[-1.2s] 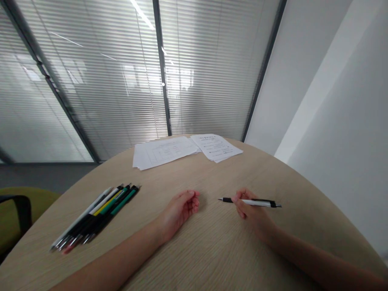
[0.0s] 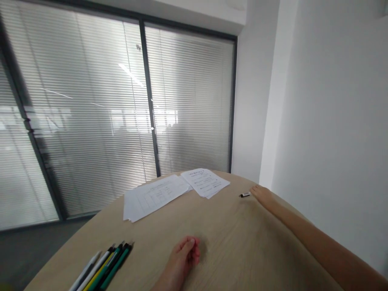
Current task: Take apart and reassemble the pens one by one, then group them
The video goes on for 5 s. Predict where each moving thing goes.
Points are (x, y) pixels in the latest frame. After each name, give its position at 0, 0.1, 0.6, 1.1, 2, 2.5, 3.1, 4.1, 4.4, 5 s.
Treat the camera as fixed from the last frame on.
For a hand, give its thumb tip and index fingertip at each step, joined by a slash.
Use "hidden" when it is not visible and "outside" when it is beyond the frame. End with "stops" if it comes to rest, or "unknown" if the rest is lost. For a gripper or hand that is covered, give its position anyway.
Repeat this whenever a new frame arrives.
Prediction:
white pen with black grip: (249, 194) (247, 189) (241, 187) (246, 191) stops
green pen barrel: (115, 269) (115, 269) (115, 269) (115, 269) hidden hidden (185, 263) (205, 244) (205, 246) (205, 248)
black pen grip sleeve: hidden hidden hidden hidden hidden hidden (195, 281) (216, 236) (216, 237) (216, 241)
right hand: (248, 194)/(247, 190) (246, 190)/(245, 186) (241, 187)/(239, 184) (251, 191)/(243, 187) (220, 230)/(215, 229) (219, 231)/(215, 231) (213, 241)/(207, 251) (219, 226)/(224, 237) (220, 228)/(226, 237) (219, 230)/(226, 240)

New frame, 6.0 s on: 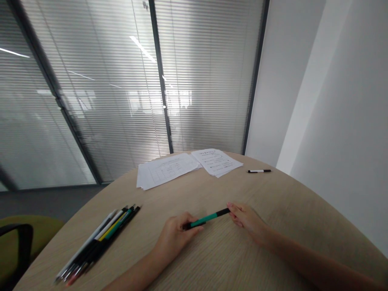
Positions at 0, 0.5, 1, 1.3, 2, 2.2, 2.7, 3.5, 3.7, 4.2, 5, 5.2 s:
green pen barrel: (209, 218) (207, 214) (209, 209) (207, 211) (208, 213) (207, 214) (207, 215) (206, 212) (207, 217) (205, 219) (197, 208) (197, 209)
black pen grip sleeve: (222, 213) (221, 211) (223, 206) (219, 209) (221, 209) (221, 209) (222, 210) (219, 211) (221, 210) (218, 213) (210, 205) (211, 207)
left hand: (200, 228)/(197, 229) (195, 210)/(193, 221) (195, 217)/(193, 218) (190, 207)/(187, 226) (195, 217)/(195, 217) (196, 222)/(194, 221) (198, 223)/(197, 216) (191, 207)/(188, 225) (197, 215)/(197, 211) (200, 223)/(201, 225) (192, 209)/(190, 211) (192, 208)/(190, 212)

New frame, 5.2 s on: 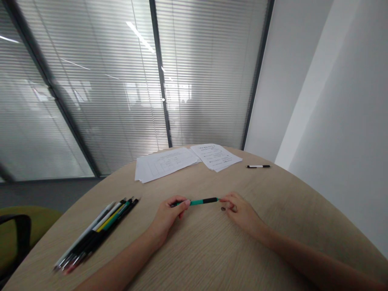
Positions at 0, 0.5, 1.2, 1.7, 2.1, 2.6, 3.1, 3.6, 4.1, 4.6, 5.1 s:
green pen barrel: (196, 202) (197, 206) (182, 193) (192, 200) (203, 210) (203, 212) (202, 211) (199, 211) (203, 216) (202, 213) (202, 211)
thin ink refill: hidden hidden (223, 188) (214, 196) (212, 198) (209, 206) (206, 205) (204, 205) (208, 213) (215, 197) (211, 207)
black pen grip sleeve: (210, 200) (212, 205) (195, 188) (208, 199) (218, 213) (218, 212) (217, 210) (215, 211) (219, 219) (218, 214) (218, 212)
left hand: (190, 201)/(188, 205) (193, 203)/(191, 207) (173, 190)/(175, 193) (184, 193)/(188, 199) (195, 209)/(193, 200) (198, 208)/(194, 213) (195, 206)/(190, 214) (192, 203)/(188, 212) (197, 207)/(194, 213) (195, 204)/(193, 208) (195, 205)/(191, 210)
right hand: (228, 208)/(219, 204) (223, 206)/(222, 211) (236, 191)/(235, 196) (228, 198)/(227, 202) (227, 199)/(227, 206) (223, 206)/(223, 212) (226, 202)/(227, 208) (227, 205)/(223, 206) (220, 211)/(218, 216) (226, 203)/(226, 208) (227, 203)/(223, 205)

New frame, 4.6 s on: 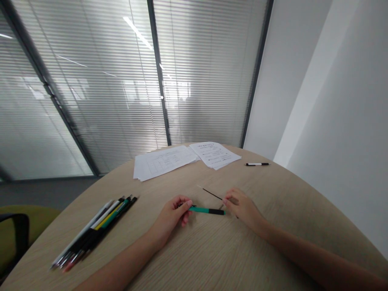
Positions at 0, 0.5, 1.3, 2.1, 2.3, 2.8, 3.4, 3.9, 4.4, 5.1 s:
green pen barrel: (201, 210) (201, 209) (203, 209) (200, 207) (201, 210) (200, 208) (189, 202) (187, 199) (186, 201) (191, 204)
thin ink refill: (213, 195) (210, 204) stops
left hand: (194, 202)/(191, 206) (194, 202)/(190, 207) (192, 200)/(189, 207) (187, 197)/(185, 203) (190, 199)/(188, 204) (198, 207)/(198, 206) (192, 204)/(189, 201) (181, 195)/(182, 190) (184, 198)/(184, 188) (188, 200)/(188, 191)
right hand: (225, 200)/(225, 206) (226, 201)/(222, 203) (217, 215)/(217, 216) (219, 218)/(215, 209) (219, 217)/(216, 214) (215, 230)/(215, 223) (219, 217)/(214, 216) (224, 203)/(219, 205) (222, 207)/(217, 209) (221, 210)/(216, 211)

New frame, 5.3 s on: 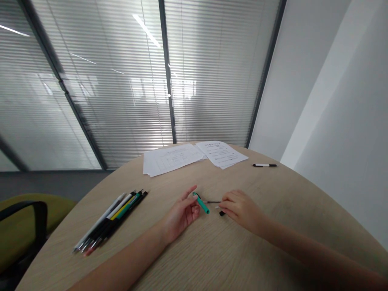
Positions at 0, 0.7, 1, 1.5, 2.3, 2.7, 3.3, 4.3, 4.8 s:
green pen barrel: (201, 203) (207, 209) (203, 206) (208, 206) (214, 213) (214, 212) (214, 213) (218, 216) (228, 227)
small white plastic pen insert: (218, 208) (223, 210) (226, 211) (231, 213) (243, 223) (241, 225) (241, 216) (244, 222) hidden
left hand: (197, 197)/(197, 187) (204, 202)/(205, 197) (203, 209)/(196, 184) (205, 204)/(203, 202) (207, 211)/(207, 211) (207, 209)/(207, 208) (208, 210)/(206, 209) (209, 215)/(209, 212) (218, 222)/(220, 224)
right hand: (223, 208)/(221, 210) (218, 205)/(219, 208) (230, 202)/(229, 203) (233, 210)/(234, 211) (250, 231)/(248, 236) (248, 233)/(247, 240) (250, 220)/(244, 219) (248, 224)/(243, 226) (243, 233)/(236, 230)

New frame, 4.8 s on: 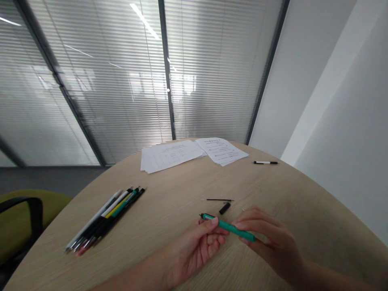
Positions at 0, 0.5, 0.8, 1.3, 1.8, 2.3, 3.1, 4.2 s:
green pen barrel: (227, 226) (230, 214) (222, 231) (204, 209) (199, 200) (191, 193) (203, 203) (207, 213)
thin ink refill: (219, 200) (219, 200) (219, 200) (218, 200) (224, 191) (227, 191) (226, 203) hidden
left hand: (217, 221)/(219, 224) (210, 218)/(213, 204) (212, 226)/(223, 221) (199, 209)/(207, 210) (200, 205)/(200, 205) (192, 196)/(191, 196) (199, 205)/(203, 203) (206, 215)/(211, 210)
right hand: (244, 234)/(237, 231) (246, 218)/(241, 215) (235, 231)/(228, 227) (233, 200)/(229, 200) (239, 196)/(237, 198) (244, 196)/(242, 198) (243, 210)/(238, 202) (234, 205)/(227, 204)

